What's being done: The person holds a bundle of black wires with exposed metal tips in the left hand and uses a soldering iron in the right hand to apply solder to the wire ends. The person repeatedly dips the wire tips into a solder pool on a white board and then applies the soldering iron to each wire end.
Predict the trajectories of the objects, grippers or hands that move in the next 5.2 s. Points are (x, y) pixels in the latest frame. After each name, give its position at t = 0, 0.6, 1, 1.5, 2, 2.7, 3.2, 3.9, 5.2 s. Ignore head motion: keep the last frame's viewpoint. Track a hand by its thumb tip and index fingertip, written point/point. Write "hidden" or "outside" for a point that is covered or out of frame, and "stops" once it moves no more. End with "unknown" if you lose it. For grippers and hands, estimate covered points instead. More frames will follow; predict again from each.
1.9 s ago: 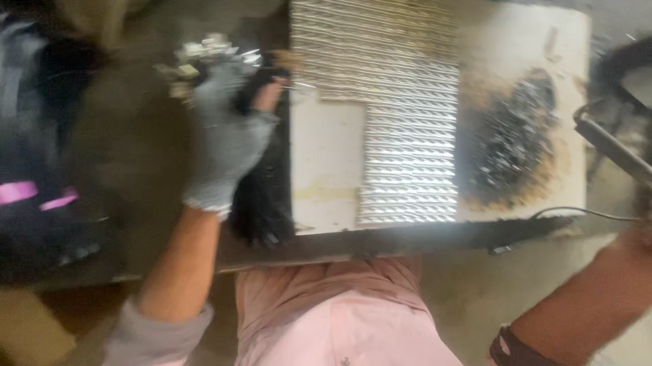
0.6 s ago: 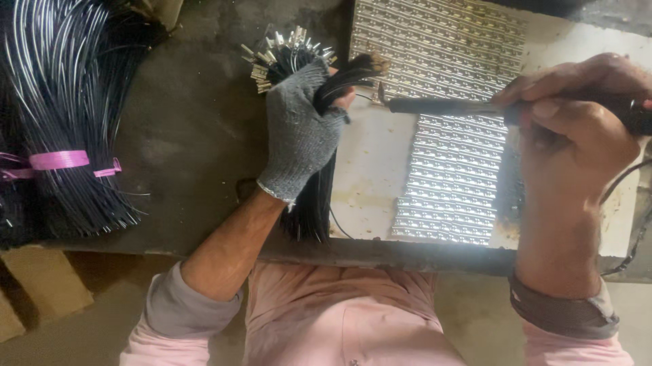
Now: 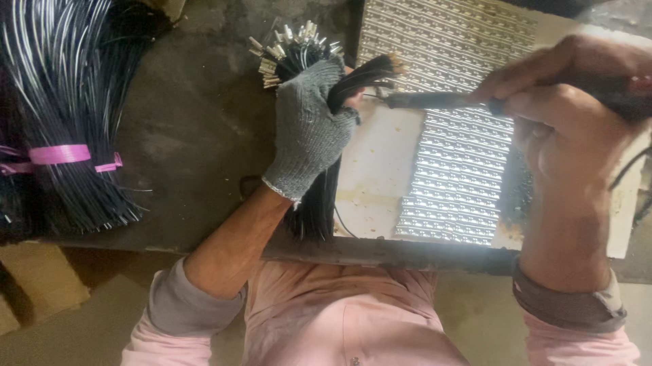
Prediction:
black wire bundle with metal terminals: (314, 114) (312, 108) (283, 102) (315, 114) (323, 119) (324, 115) (262, 100) (331, 119) (336, 119)
soldering iron: (509, 104) outside outside (612, 214) (537, 118) (620, 150) outside (578, 172) outside
left hand: (360, 81)/(357, 86) (334, 82)/(336, 87) (304, 71)/(297, 77) (353, 86)/(354, 88) (375, 87)/(366, 89) (372, 93)/(368, 92) (268, 70)/(271, 68) (386, 98)/(382, 93) (387, 93)/(376, 103)
right hand: (551, 90)/(531, 107) outside outside (635, 236)/(624, 244) (587, 108)/(574, 140) outside outside (625, 192)/(614, 192) outside

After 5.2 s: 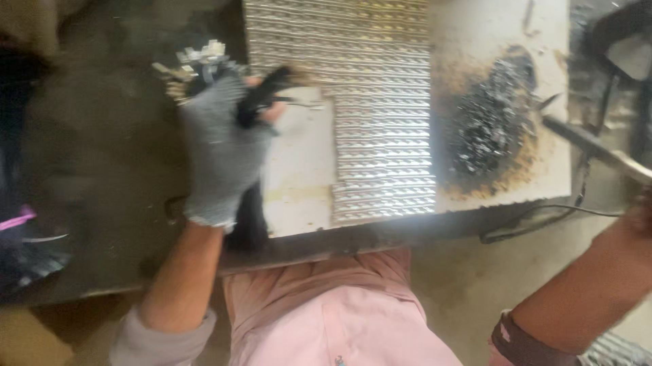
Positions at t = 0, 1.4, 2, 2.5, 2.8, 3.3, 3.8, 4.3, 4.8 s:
black wire bundle with metal terminals: (234, 122) (262, 118) (264, 121) (257, 115) (210, 119) (186, 115) (199, 111) stops
soldering iron: (616, 158) (459, 87) (430, 83) (604, 150) (608, 196) (570, 172) (415, 74) (350, 38) (349, 19)
left hand: (279, 85)/(272, 98) (304, 87)/(293, 94) (305, 89)/(296, 98) (295, 91)/(291, 88) (222, 83)/(222, 84) (206, 69)/(208, 83) (231, 74)/(228, 77) (234, 69)/(228, 67) (230, 73)/(225, 72)
right hand: outside/(646, 191) (502, 83)/(496, 98) (452, 74)/(441, 85) outside/(636, 170) (649, 206)/(630, 209) (604, 194)/(594, 200) (456, 53)/(451, 81) (354, 3)/(372, 36) outside/(330, 24)

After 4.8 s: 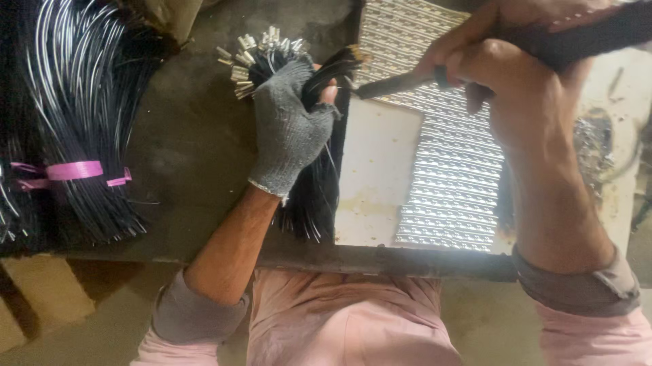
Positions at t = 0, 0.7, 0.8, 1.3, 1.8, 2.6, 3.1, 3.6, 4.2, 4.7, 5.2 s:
black wire bundle with metal terminals: (300, 114) (287, 114) (286, 113) (287, 119) (289, 124) (289, 118) (270, 120) (266, 113) (249, 126) (267, 141) (278, 149)
soldering iron: (484, 63) outside outside outside outside outside outside outside outside (633, 241) outside
left hand: (334, 85)/(330, 83) (318, 80)/(314, 83) (316, 83)/(312, 86) (319, 87)/(316, 84) (326, 89)/(319, 88) (311, 86)/(309, 84) (287, 88)/(282, 83) (272, 87)/(272, 80) (247, 62)/(261, 85) (258, 101)/(269, 103) (305, 121)/(295, 115)
right hand: (478, 42)/(462, 63) outside outside outside outside/(478, 364) outside outside outside outside (647, 248)/outside outside

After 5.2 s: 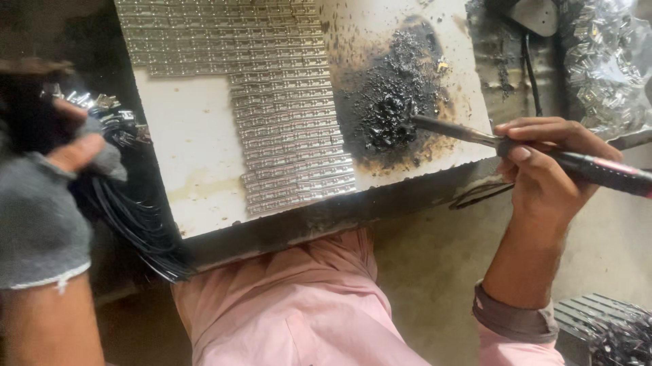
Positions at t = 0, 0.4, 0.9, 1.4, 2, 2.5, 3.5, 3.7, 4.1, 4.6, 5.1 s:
black wire bundle with metal terminals: (81, 163) (110, 194) (162, 239) (169, 241) (179, 243) (186, 240) (171, 240) (105, 247) (140, 230) (157, 229) (171, 221)
soldering iron: (525, 153) (509, 146) (440, 167) (385, 216) (368, 214) (364, 213) (523, 169) (517, 156) (508, 147) (482, 163) (367, 202)
left hand: (97, 123)/(93, 121) (122, 155)/(120, 146) (199, 215)/(188, 225) (214, 218)/(207, 210) (214, 221)/(210, 228) (222, 230)/(209, 224) (190, 224)/(184, 222) (91, 235)/(86, 232) (155, 214)/(153, 215) (192, 207)/(186, 199) (218, 201)/(207, 199)
right hand: (526, 146)/(518, 132) (526, 150)/(514, 141) (436, 176)/(455, 173) (376, 209)/(400, 217) (359, 212)/(382, 217) (369, 224)/(362, 211) (564, 178)/(544, 174) (545, 158)/(536, 159) (534, 152)/(526, 153) (481, 174)/(500, 164) (364, 191)/(371, 200)

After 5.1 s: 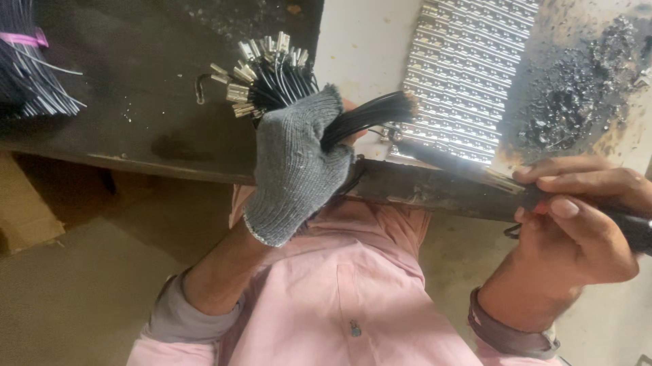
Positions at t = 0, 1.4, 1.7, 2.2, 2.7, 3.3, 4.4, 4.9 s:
black wire bundle with metal terminals: (306, 127) (269, 106) (298, 115) (303, 115) (311, 115) (315, 117) (301, 111) (316, 111)
soldering iron: (530, 195) outside (641, 192) (560, 191) (536, 182) (523, 184) (620, 201) (538, 166)
left hand: (360, 126)/(354, 119) (294, 87)/(289, 86) (346, 108)/(338, 108) (362, 108)/(355, 102) (373, 108)/(359, 111) (361, 123)/(350, 108) (350, 96)/(349, 101) (355, 118)/(353, 106)
right hand: (534, 182)/(556, 196) outside outside (570, 173)/(594, 186) (559, 163)/(564, 177) (546, 184)/(552, 179) outside (565, 148)/(565, 164)

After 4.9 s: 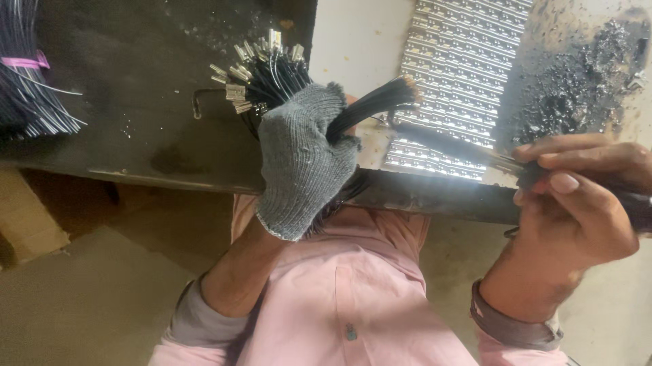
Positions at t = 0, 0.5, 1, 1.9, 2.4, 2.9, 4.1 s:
black wire bundle with metal terminals: (311, 122) (309, 120) (273, 118) (299, 143) (299, 159) (307, 159) (302, 155)
soldering iron: (530, 174) (528, 152) outside outside outside (611, 220) outside
left hand: (349, 128)/(346, 116) (350, 131)/(350, 112) (283, 102)/(285, 99) (339, 141)/(331, 137) (346, 155)/(337, 160) (349, 155)/(344, 160) (337, 154)/(339, 155)
right hand: (556, 155)/(556, 172) (561, 147)/(559, 163) outside outside outside (637, 242)/(646, 243) outside

